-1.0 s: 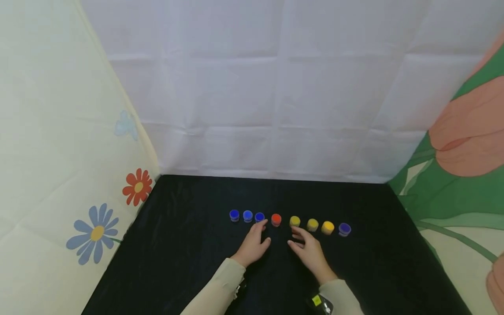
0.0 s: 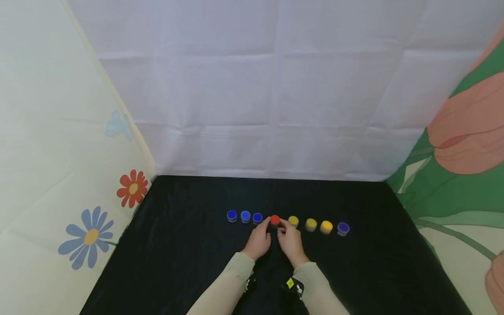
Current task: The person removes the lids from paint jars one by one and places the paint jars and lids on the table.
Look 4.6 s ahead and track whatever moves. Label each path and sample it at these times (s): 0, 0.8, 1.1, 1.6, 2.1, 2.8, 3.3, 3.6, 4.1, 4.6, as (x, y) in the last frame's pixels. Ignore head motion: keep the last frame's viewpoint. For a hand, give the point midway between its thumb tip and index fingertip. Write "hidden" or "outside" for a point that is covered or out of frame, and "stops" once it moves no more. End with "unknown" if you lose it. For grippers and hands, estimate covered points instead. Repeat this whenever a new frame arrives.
red paint jar: (275, 224) (275, 242) (275, 248) stops
red paint jar lid: (275, 220) (275, 238) (275, 244) stops
left hand: (280, 225) (281, 240) (282, 246) stops
right hand: (290, 226) (290, 243) (290, 249) stops

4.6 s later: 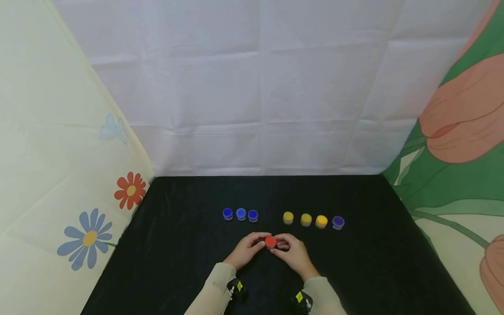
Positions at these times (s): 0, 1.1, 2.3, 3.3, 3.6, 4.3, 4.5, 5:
red paint jar: (270, 244) (271, 243) (272, 243) (272, 243) (272, 243) (270, 242) (272, 238) (271, 224)
red paint jar lid: (270, 241) (271, 240) (270, 239) (271, 239) (271, 238) (258, 231) (257, 236) (262, 248)
right hand: (282, 245) (283, 245) (283, 245) (283, 245) (283, 244) (281, 245) (282, 241) (281, 227)

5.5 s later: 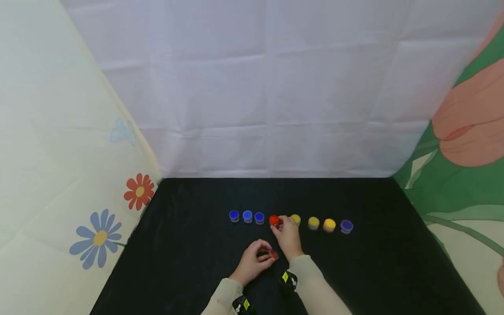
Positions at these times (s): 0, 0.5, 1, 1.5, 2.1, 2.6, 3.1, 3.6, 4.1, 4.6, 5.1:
dark blue paint jar: (259, 220) (259, 220) (259, 220) (259, 220) (259, 220) (260, 220) (261, 230) (263, 242) stops
dark blue paint jar lid: (259, 216) (259, 216) (259, 216) (259, 216) (259, 216) (260, 215) (261, 226) (263, 238) stops
left hand: (284, 255) (285, 261) (286, 261) (284, 257) (267, 227) (266, 225) (266, 230) (268, 238) stops
right hand: (284, 224) (285, 223) (287, 224) (288, 225) (278, 229) (274, 226) (278, 231) (279, 240) stops

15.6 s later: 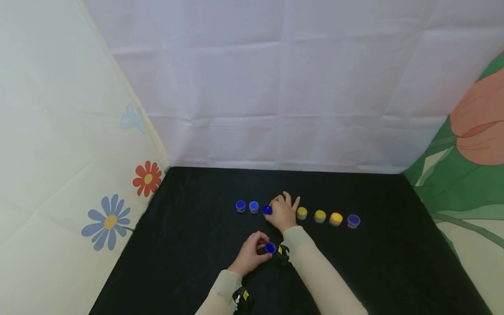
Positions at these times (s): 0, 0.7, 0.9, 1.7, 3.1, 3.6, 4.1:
light blue paint jar: (254, 207) (254, 207) (254, 207) (254, 207) (255, 222) stops
left hand: (281, 249) (283, 247) (284, 248) (259, 216) (261, 219) stops
right hand: (278, 213) (282, 211) (281, 215) (267, 220) (272, 224) (271, 226) (269, 227)

